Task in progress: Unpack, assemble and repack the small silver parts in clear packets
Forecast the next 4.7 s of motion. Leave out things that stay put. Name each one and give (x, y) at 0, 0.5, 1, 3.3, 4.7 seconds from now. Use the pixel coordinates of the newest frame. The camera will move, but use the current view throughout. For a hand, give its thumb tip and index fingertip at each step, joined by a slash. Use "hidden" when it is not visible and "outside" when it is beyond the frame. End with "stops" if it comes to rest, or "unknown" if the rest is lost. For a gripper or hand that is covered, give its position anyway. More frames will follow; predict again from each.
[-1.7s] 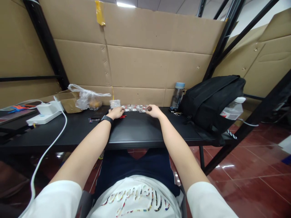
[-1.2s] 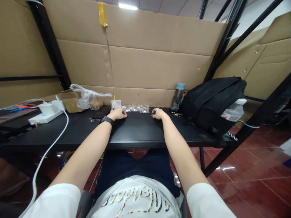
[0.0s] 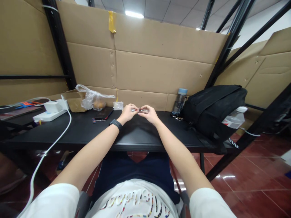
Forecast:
round silver part: (134, 110) (134, 110) (134, 110) (142, 122) (142, 122)
small red tool: (137, 112) (138, 112) hidden (124, 119) (127, 119)
left hand: (138, 111)/(138, 111) (139, 111)/(139, 111) (138, 111)/(138, 110) (127, 79)/(125, 64) (127, 120)/(129, 118)

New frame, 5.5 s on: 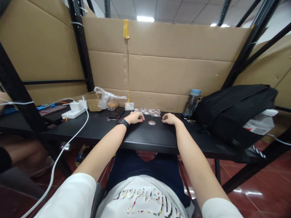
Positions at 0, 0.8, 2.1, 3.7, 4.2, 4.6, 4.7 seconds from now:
round silver part: hidden (143, 111) (144, 112) (148, 118) (148, 118) (148, 117) hidden
small red tool: (142, 120) (147, 112) hidden hidden hidden hidden (134, 118)
left hand: (141, 121)/(144, 120) (149, 111)/(149, 111) (149, 111)/(149, 112) (148, 120)/(147, 118) unknown
right hand: (163, 122)/(163, 120) (150, 114)/(151, 108) (150, 112)/(151, 113) (149, 120)/(151, 119) (149, 124)/(147, 116) stops

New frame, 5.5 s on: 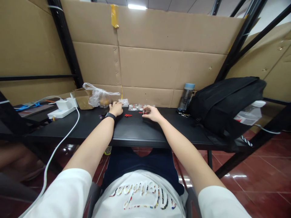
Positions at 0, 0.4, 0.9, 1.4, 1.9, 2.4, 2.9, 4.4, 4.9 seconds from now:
left hand: (123, 109)/(125, 105) (139, 113)/(144, 112) (145, 118)/(147, 119) (144, 122)/(149, 122) (143, 121)/(149, 122) (142, 122)/(148, 122) (142, 122)/(148, 122) (141, 117)/(141, 116) (140, 114)/(140, 109)
right hand: (143, 117)/(144, 110) (150, 110)/(152, 105) (151, 117)/(150, 113) (152, 121)/(152, 117) (150, 120)/(152, 117) (153, 120)/(151, 118) (149, 120)/(149, 116) (148, 117)/(148, 115) (149, 113)/(149, 108)

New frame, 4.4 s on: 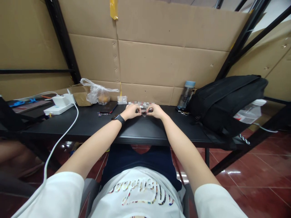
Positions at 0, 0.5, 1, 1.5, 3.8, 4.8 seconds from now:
small clear packet: (144, 111) (144, 109) (144, 112) (144, 110) (142, 108) (138, 108)
left hand: (141, 114)/(140, 113) (139, 111)/(140, 107) (138, 116)/(141, 114) (141, 110)/(139, 112) (142, 116)/(143, 114) (134, 109)/(134, 111)
right hand: (148, 114)/(147, 112) (149, 111)/(149, 106) (149, 117)/(146, 114) (148, 112)/(147, 110) (143, 111)/(139, 107) (143, 108)/(142, 109)

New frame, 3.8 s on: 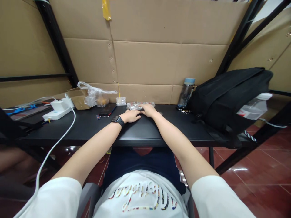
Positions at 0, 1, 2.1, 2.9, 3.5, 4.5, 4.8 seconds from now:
small clear packet: (139, 109) (135, 109) (133, 108) (136, 109) stops
small red tool: hidden hidden hidden (130, 114) (136, 108) (139, 105) (138, 106)
left hand: (141, 117)/(142, 114) (133, 110)/(133, 112) (132, 108)/(132, 109) (129, 115)/(129, 114) (138, 110)/(137, 109) (138, 105)/(138, 105) (138, 106)/(139, 106)
right hand: (142, 112)/(138, 107) (142, 109)/(141, 110) (142, 111)/(138, 112) (152, 117)/(151, 111) (154, 113)/(153, 106) (138, 108)/(142, 104) (139, 108)/(141, 105)

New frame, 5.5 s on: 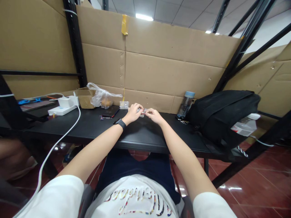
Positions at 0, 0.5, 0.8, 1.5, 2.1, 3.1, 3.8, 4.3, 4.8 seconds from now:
round silver part: (140, 111) (142, 117) (146, 124) stops
small red tool: (141, 114) (140, 116) (131, 118) (136, 115) (139, 114) (142, 111) (144, 117) (142, 117) hidden
left hand: (143, 110)/(144, 110) (145, 119)/(145, 118) (133, 115)/(133, 115) (137, 115)/(136, 116) (140, 115)/(139, 115) (142, 111)/(142, 111) (144, 117)/(145, 117) (144, 118)/(144, 117) (141, 115)/(140, 116)
right hand: (145, 114)/(145, 116) (146, 115)/(145, 117) (146, 119)/(147, 120) (158, 124)/(159, 119) (158, 123)/(158, 118) (143, 114)/(144, 111) (144, 113)/(144, 115) (143, 114)/(144, 116) (146, 124)/(145, 122)

